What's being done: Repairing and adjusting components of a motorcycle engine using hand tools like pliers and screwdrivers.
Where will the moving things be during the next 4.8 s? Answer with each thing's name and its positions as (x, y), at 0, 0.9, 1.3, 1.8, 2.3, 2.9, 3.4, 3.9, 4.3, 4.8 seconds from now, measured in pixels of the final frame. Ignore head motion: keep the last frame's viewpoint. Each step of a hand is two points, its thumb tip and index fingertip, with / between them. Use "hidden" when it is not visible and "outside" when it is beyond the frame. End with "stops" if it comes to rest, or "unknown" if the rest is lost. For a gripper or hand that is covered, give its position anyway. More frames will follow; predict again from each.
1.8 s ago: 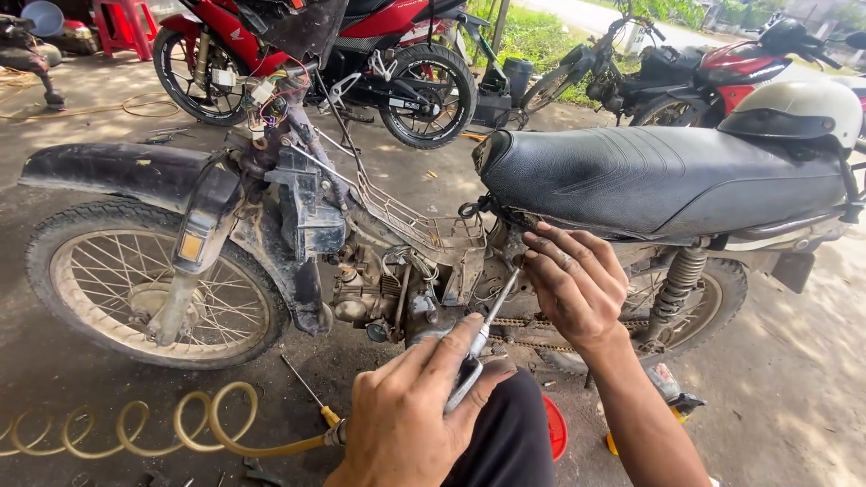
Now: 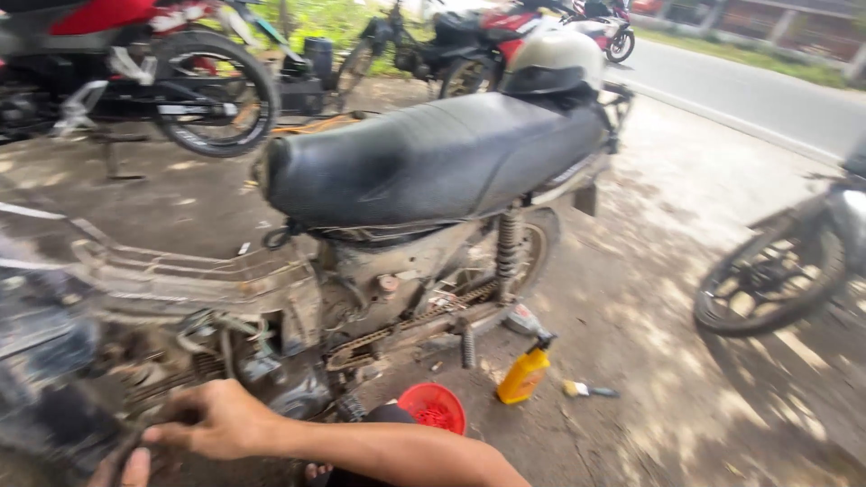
left hand: (167, 455)/(141, 453) (140, 454)/(168, 478) (184, 459)/(181, 444) (124, 424)/(119, 419) (136, 392)/(115, 386) (149, 381)/(143, 387) (145, 374)/(144, 384) (164, 371)/(154, 376) (149, 378)/(144, 374) (132, 384)/(138, 380)
right hand: (148, 437)/(172, 438) (166, 453)/(167, 441) (206, 426)/(214, 442) (121, 384)/(123, 391) (118, 373)/(116, 377) (99, 382)/(95, 373) (115, 377)/(100, 396) (139, 359)/(137, 375) (109, 379)/(90, 401) (118, 372)/(99, 382)

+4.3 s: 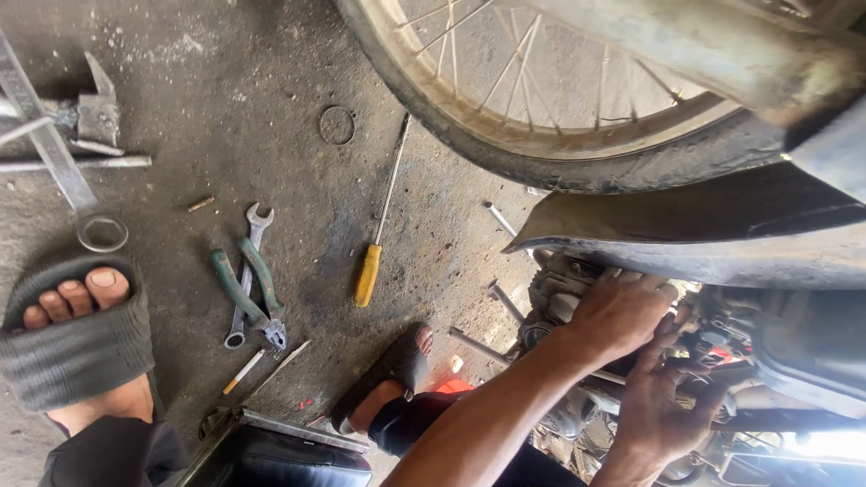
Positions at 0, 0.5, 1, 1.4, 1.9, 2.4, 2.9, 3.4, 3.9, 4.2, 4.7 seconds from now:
left hand: (657, 333)/(659, 318) (653, 311)/(659, 320) (671, 323)/(661, 316) (669, 322)/(650, 315) (680, 327)/(661, 322) (641, 298)/(630, 297) (630, 289)/(626, 282) (602, 264)/(600, 256) (608, 268)/(608, 260) (610, 274)/(614, 262) (616, 275)/(614, 262)
right hand: (726, 381)/(708, 373) (739, 402)/(732, 380) outside outside/(850, 465) outside/(844, 462) outside/(819, 445) outside/(817, 448) outside/(819, 450) outside/(813, 446) outside/(814, 449) outside/(820, 454)

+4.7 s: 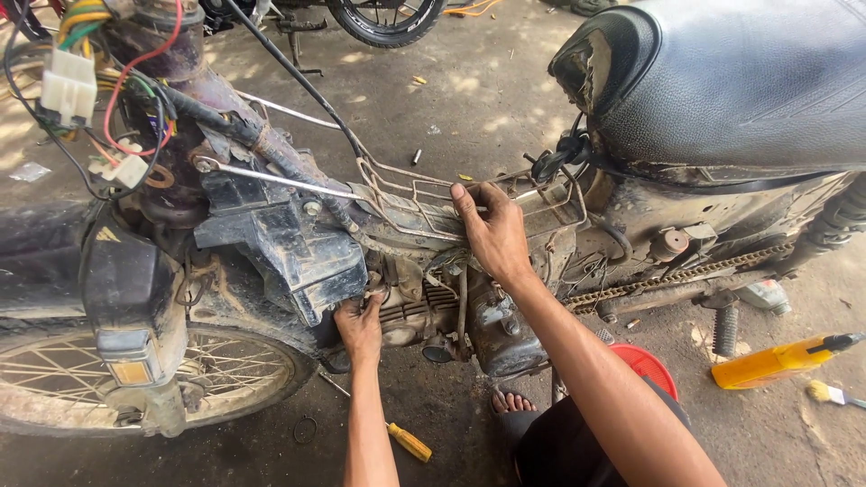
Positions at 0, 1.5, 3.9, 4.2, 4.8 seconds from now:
green-handled pliers: outside outside outside outside (377, 452)
left hand: (379, 296)/(375, 293) (380, 297)/(373, 294) (386, 309)/(368, 295) outside (405, 472)/(406, 460)

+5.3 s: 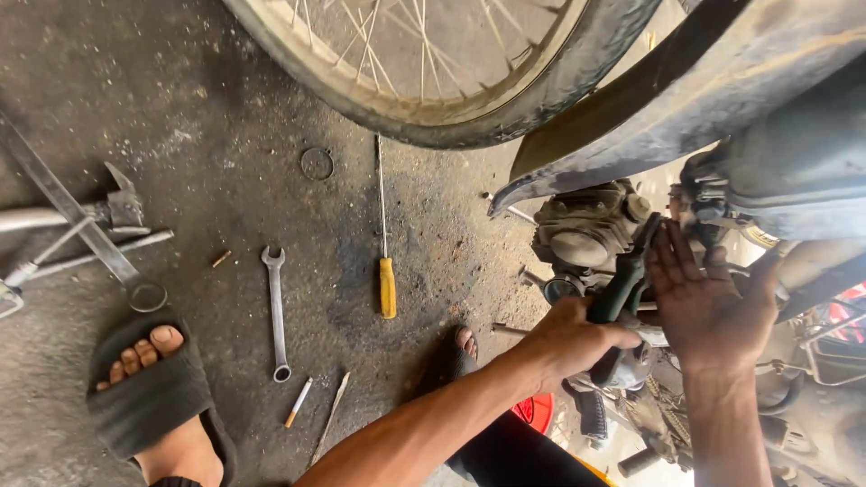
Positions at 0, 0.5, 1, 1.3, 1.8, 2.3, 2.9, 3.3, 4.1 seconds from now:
green-handled pliers: (626, 277) (627, 258) (655, 281) (659, 283) (659, 286) (649, 285) stops
left hand: (637, 344)/(632, 338) (646, 310)/(640, 309) (654, 333)/(645, 311) (656, 316)/(645, 320) (647, 331)/(645, 323) (613, 312)/(612, 317) (633, 326)/(630, 318) (626, 286)/(626, 288) (651, 332)/(640, 340)
right hand: (784, 257)/(705, 227) (790, 252)/(695, 214) (811, 253)/(711, 221) (808, 253)/(723, 237) (800, 261)/(723, 237) (802, 256)/(724, 236) (802, 259)/(737, 235) (795, 264)/(757, 246) (789, 256)/(753, 258)

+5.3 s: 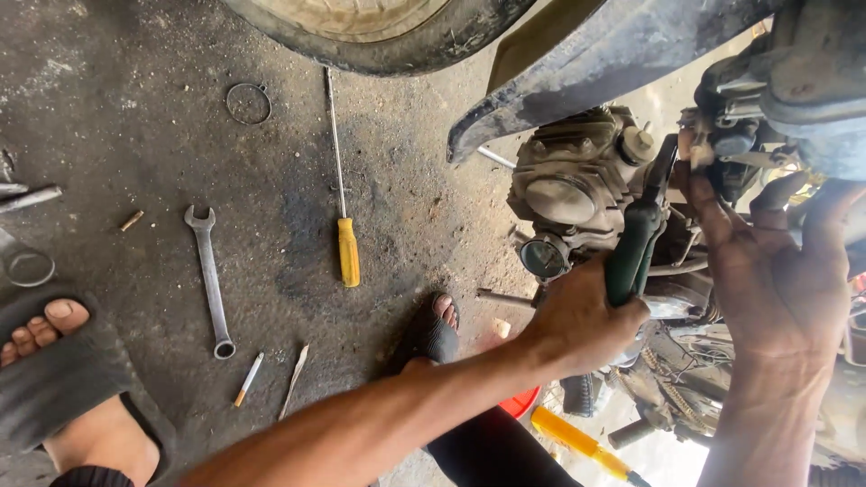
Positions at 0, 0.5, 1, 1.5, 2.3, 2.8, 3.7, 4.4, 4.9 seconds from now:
green-handled pliers: (640, 225) (641, 225) (623, 215) (622, 202) (659, 234) (306, 343) (8, 254) stops
left hand: (644, 306)/(637, 297) (648, 304)/(642, 298) (609, 282)/(615, 279) (629, 252)/(635, 237) (678, 315)/(672, 314) (304, 389)/(291, 346) (155, 239)/(146, 216) (520, 229)/(551, 213) (638, 155)/(642, 139)
right hand: (856, 181)/(801, 179) (864, 183)/(802, 181) (838, 178)/(801, 180) (846, 175)/(809, 174) (814, 196)/(809, 172) (746, 203)/(703, 161) (300, 339)/(303, 334) (713, 198)/(711, 173) (723, 183)/(714, 169)

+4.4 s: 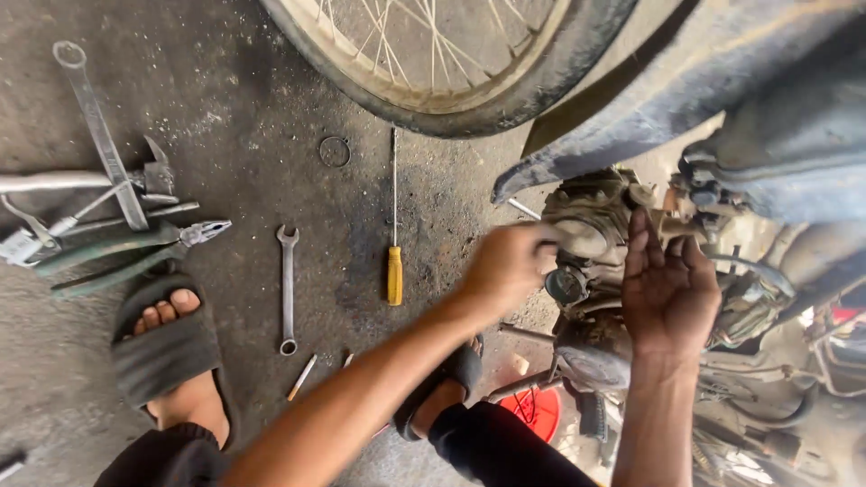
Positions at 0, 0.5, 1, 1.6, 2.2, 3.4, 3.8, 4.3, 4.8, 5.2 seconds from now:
left hand: (549, 257)/(573, 246) (638, 210)/(641, 198) (657, 212)/(640, 185) (643, 211)/(651, 184) (644, 213)/(637, 222) (656, 208)/(659, 195) (649, 214)/(660, 199) (653, 210)/(657, 205) (657, 205)/(646, 217) (653, 210)/(661, 199)
right hand: (688, 238)/(687, 223) (695, 230)/(691, 221) (690, 228)/(679, 215) (702, 229)/(683, 218) (704, 228)/(691, 218) (700, 223)/(690, 221) (706, 224)/(689, 217) (710, 225)/(697, 214) (714, 231)/(707, 230) (715, 230)/(700, 228)

